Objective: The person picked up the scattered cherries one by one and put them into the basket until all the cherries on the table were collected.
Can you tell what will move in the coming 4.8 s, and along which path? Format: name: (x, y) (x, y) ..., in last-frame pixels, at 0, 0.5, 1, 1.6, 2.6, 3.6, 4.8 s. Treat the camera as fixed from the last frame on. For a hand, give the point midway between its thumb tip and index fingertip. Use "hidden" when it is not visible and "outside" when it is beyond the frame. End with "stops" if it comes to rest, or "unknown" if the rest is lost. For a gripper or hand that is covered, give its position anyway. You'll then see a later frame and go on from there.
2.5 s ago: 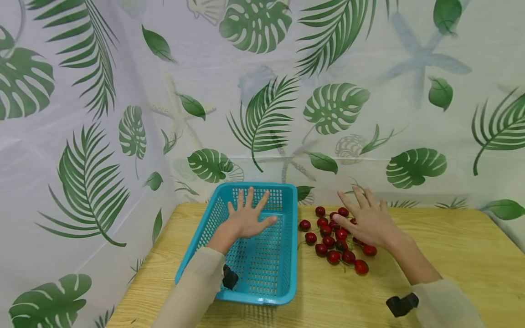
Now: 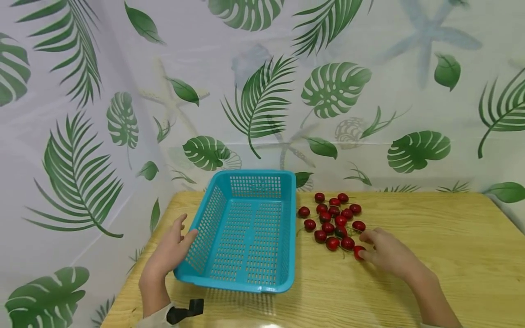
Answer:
red cherry: (359, 252) (359, 252) (359, 252) (361, 252) (359, 247) (288, 232) hidden
left hand: (205, 217) (208, 219) (207, 219) (208, 217) (209, 218) (217, 217) (217, 218)
right hand: (358, 240) (358, 240) (355, 244) (354, 246) (351, 241) (293, 217) (278, 253)

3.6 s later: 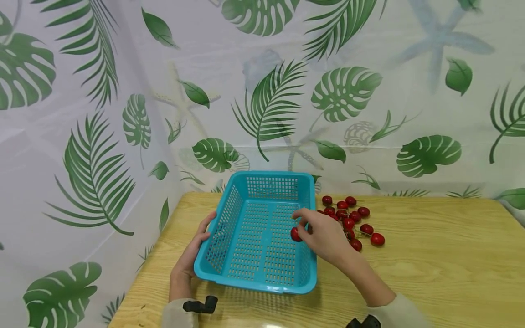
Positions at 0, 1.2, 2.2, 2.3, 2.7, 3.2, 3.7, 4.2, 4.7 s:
red cherry: (296, 234) hidden (295, 263) stops
red cherry: (348, 235) (348, 235) (348, 235) (348, 235) (348, 235) (348, 235) (348, 235) (354, 236) (364, 233)
right hand: (301, 219) (286, 255) (345, 212) (355, 211) (363, 220) (357, 226) (363, 229) (366, 227) (371, 228)

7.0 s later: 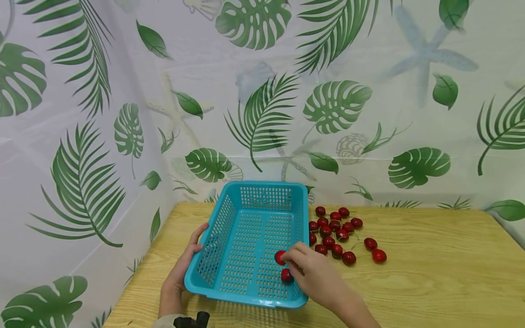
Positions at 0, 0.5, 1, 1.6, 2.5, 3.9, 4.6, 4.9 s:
red cherry: (281, 258) (273, 289) (282, 296) stops
red cherry: (379, 256) (379, 256) (379, 256) (379, 256) (379, 256) hidden (278, 238) (266, 252)
right hand: (292, 255) (279, 273) (279, 272) (282, 260) (369, 228) (362, 242) (286, 257) (276, 268)

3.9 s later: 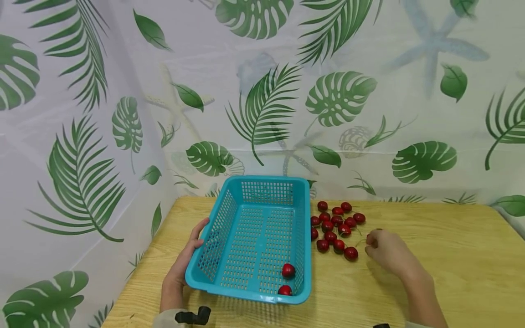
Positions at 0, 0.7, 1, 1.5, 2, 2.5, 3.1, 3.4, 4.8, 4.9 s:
red cherry: hidden (279, 235) (268, 249) (272, 288) stops
right hand: (364, 238) (287, 254) (277, 265) (278, 272) (276, 270) (292, 243) (365, 246) (367, 252) (371, 248) (372, 249)

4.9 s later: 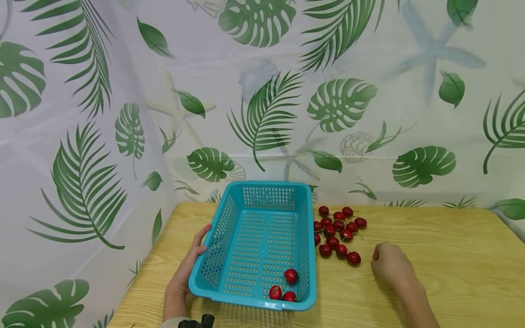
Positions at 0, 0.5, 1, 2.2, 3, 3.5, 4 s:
red cherry: hidden hidden (384, 249) (327, 227) (277, 259) (279, 277) (279, 277)
right hand: (374, 254) (377, 255) (381, 253) (337, 235) (296, 253) (293, 262) (301, 261)

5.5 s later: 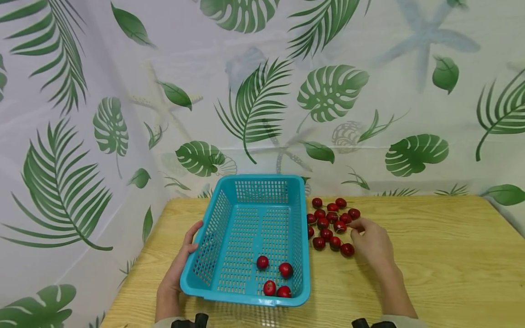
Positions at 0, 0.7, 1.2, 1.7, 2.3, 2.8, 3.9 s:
red cherry: (336, 243) (336, 243) (336, 243) (336, 243) (339, 237) (345, 234) (313, 226)
right hand: (350, 222) (342, 225) (342, 221) (346, 224) (342, 224) (343, 226) (321, 217)

